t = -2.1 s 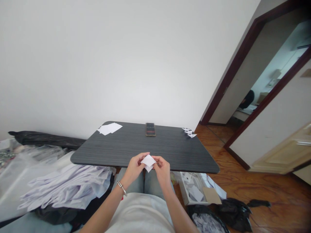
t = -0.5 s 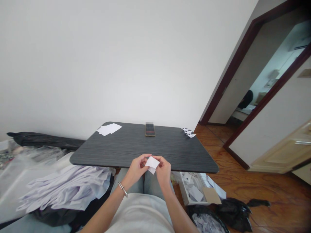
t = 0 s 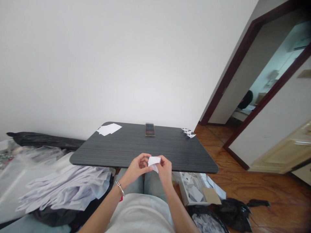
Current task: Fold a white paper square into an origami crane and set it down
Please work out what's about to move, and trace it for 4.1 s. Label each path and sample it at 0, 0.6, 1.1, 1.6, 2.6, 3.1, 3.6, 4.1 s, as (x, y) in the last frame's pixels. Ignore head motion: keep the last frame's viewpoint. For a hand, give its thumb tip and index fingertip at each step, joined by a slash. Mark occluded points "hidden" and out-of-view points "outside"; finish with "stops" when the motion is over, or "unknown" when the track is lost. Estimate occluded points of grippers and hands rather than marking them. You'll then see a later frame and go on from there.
folded white origami paper: (154, 162) (150, 163) (147, 157) stops
left hand: (153, 168)/(152, 157) (148, 160)/(150, 157) (147, 157)/(149, 157) (147, 158)/(148, 155) (143, 158)/(149, 152) (143, 159)/(147, 150) (147, 159)/(148, 150) (146, 158)/(149, 150)
right hand: (155, 161)/(153, 160) (153, 158)/(149, 159) (149, 162)/(149, 154) (151, 161)/(150, 154) (152, 160)/(152, 155) stops

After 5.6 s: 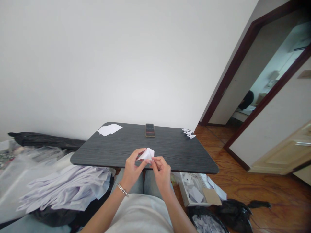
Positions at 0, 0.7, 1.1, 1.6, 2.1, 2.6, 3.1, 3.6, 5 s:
folded white origami paper: (148, 155) (149, 155) (150, 156) (152, 155) (152, 155) (154, 154) (155, 154) (155, 154) (152, 155)
left hand: (148, 159)/(147, 150) (145, 158)/(147, 150) (144, 158)/(147, 152) (146, 160)/(149, 152) (144, 158)/(148, 152) (146, 162)/(147, 157) (146, 159)/(148, 156) stops
right hand: (152, 162)/(152, 160) (154, 161)/(152, 156) (152, 162)/(152, 157) (155, 160)/(155, 155) (155, 160)/(155, 155) (158, 160)/(157, 155) (159, 161)/(159, 155) (158, 161)/(158, 156) (156, 160)/(155, 156)

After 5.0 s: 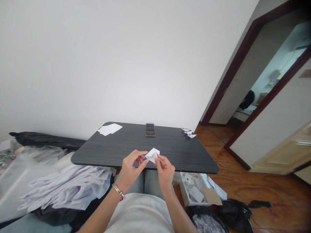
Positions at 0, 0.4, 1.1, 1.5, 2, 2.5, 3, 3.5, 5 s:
folded white origami paper: (153, 155) (149, 158) (149, 159) (147, 157) (147, 156) (146, 156) (148, 157) (147, 157) (150, 159)
left hand: (147, 160)/(148, 154) (146, 156)/(148, 155) (148, 161)/(150, 151) (146, 156)/(148, 152) (145, 154)/(148, 152) (146, 155)/(148, 151) (150, 161)/(151, 152) (147, 156)/(149, 150) (150, 161)/(154, 154)
right hand: (156, 159)/(155, 155) (152, 161)/(150, 157) (154, 158)/(150, 158) (152, 159)/(148, 157) (151, 161)/(149, 158) (151, 160)/(149, 161) (152, 159)/(152, 162) (153, 159)/(153, 158) (155, 160)/(154, 156)

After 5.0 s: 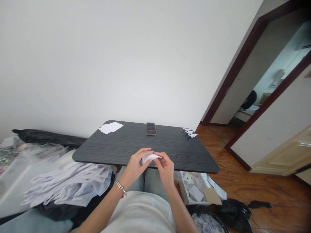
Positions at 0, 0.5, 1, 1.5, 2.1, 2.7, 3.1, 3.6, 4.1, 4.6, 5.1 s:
left hand: (150, 160)/(155, 153) (149, 162)/(154, 151) (149, 159)/(151, 148) (150, 161)/(152, 148) (149, 161)/(152, 149) (150, 162)/(152, 149) (148, 159)/(150, 146) (147, 157)/(151, 151) (146, 156)/(150, 154) (146, 158)/(150, 155) (148, 159)/(150, 156)
right hand: (156, 159)/(154, 155) (155, 159)/(155, 156) (156, 160)/(155, 155) (155, 160)/(154, 153) (154, 161)/(154, 154) (155, 160)/(154, 155) (154, 161)/(153, 155) (156, 161)/(153, 156) (152, 164)/(152, 156) (154, 162)/(152, 156) (154, 164)/(153, 159)

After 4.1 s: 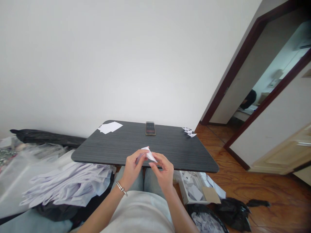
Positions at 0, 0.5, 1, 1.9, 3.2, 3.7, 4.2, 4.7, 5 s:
right hand: (151, 163)/(151, 155) (154, 162)/(152, 156) (154, 163)/(152, 159) (156, 162)/(154, 158) (153, 163)/(151, 159) (156, 159)/(154, 157) (153, 158)/(150, 161) (150, 161)/(149, 166) (149, 161)/(147, 165)

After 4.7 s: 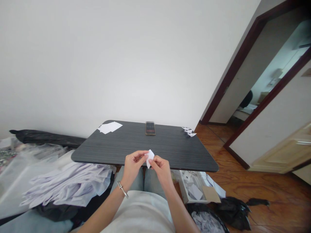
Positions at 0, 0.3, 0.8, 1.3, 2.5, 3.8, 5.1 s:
left hand: (148, 156)/(149, 153) (148, 156)/(148, 153) (147, 154)/(146, 153) (148, 155)/(145, 147) (150, 157)/(149, 160) (150, 158)/(148, 164) (149, 157)/(149, 159)
right hand: (149, 161)/(149, 166) (148, 161)/(147, 165) (147, 161)/(145, 166) (147, 161)/(143, 165) (156, 155)/(153, 159) (156, 154)/(154, 154) (151, 158)/(149, 156)

